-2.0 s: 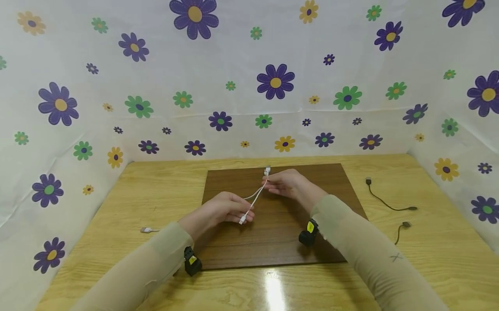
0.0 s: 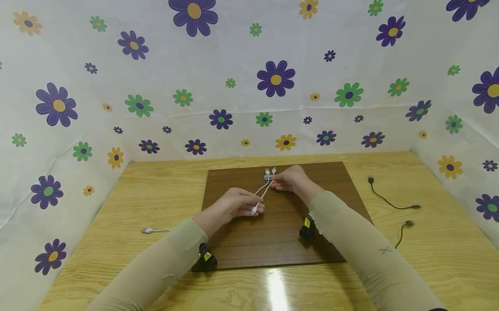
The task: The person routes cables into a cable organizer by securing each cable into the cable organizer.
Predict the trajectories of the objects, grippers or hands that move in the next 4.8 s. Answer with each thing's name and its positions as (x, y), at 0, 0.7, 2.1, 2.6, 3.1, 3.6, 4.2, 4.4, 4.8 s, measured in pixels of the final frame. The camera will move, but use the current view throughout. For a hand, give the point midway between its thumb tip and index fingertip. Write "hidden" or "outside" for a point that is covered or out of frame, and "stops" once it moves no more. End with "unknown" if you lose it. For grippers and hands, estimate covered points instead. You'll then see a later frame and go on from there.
left hand: (254, 197) (254, 197) (253, 195) (253, 195) (254, 196) (251, 196) (240, 199) (234, 199) (226, 199)

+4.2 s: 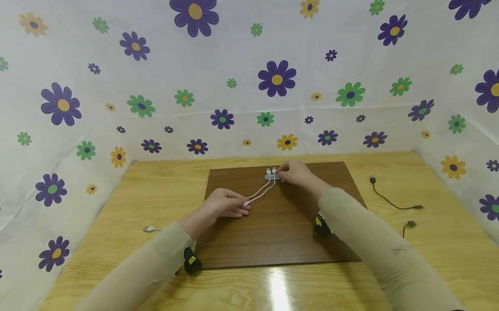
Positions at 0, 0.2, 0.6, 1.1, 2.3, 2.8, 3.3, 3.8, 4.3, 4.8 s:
white USB cable: (157, 229) (157, 229) (157, 229) (157, 229) (157, 229) (157, 229) (157, 229) (157, 229) (181, 244) (182, 241)
left hand: (241, 198) (235, 199) (227, 198) (213, 198) (180, 205) (166, 213) (157, 221) (158, 225) (163, 224) (174, 224)
right hand: (268, 173) (268, 172) (267, 171) (260, 176) (222, 199) (207, 217) (192, 226) (185, 233) (178, 232) (178, 232)

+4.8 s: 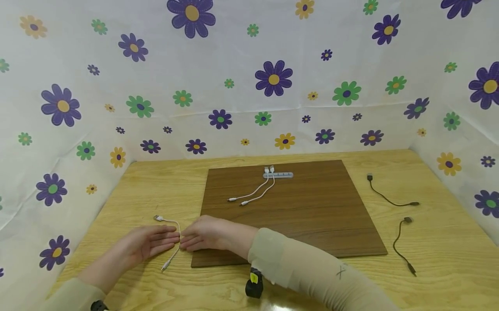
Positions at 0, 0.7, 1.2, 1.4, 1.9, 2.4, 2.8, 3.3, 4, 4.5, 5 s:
white USB cable: (180, 238) (182, 238) (184, 230) (182, 231) (180, 238) (186, 232) (190, 233) (200, 230) (210, 227) (218, 222) (227, 220)
left hand: (173, 223) (179, 226) (178, 228) (176, 231) (175, 232) (183, 230) (188, 229) (197, 227) (206, 226) (216, 223) (224, 221)
right hand: (177, 230) (179, 227) (174, 228) (171, 230) (175, 228) (190, 214) (191, 208) (201, 204) (209, 200) (219, 196) (227, 193)

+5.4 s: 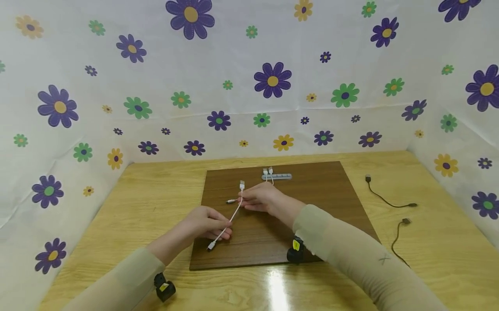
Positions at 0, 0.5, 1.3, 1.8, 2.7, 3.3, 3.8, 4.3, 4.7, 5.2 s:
white USB cable: (232, 219) (239, 214) (249, 207) (256, 203) (265, 197) (268, 195) stops
left hand: (226, 221) (232, 217) (240, 211) (247, 209) (256, 202) (259, 200) stops
right hand: (233, 192) (241, 188) (250, 182) (255, 180) (263, 175) (265, 175) stops

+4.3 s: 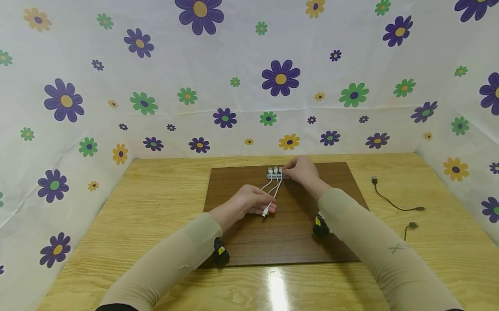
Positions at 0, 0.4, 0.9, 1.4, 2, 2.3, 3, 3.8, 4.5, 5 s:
left hand: (266, 197) (267, 197) (267, 198) (266, 199) (251, 202) (244, 204) (242, 203) (255, 199) (273, 201) (287, 206)
right hand: (273, 170) (273, 172) (272, 173) (272, 174) (272, 174) (272, 174) (272, 173) (281, 172) (296, 187) (311, 202)

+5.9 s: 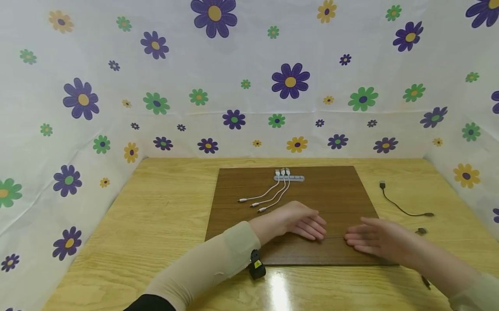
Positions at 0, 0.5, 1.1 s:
left hand: (310, 215) (319, 219) (330, 224)
right hand: (341, 220) (351, 227) (367, 230)

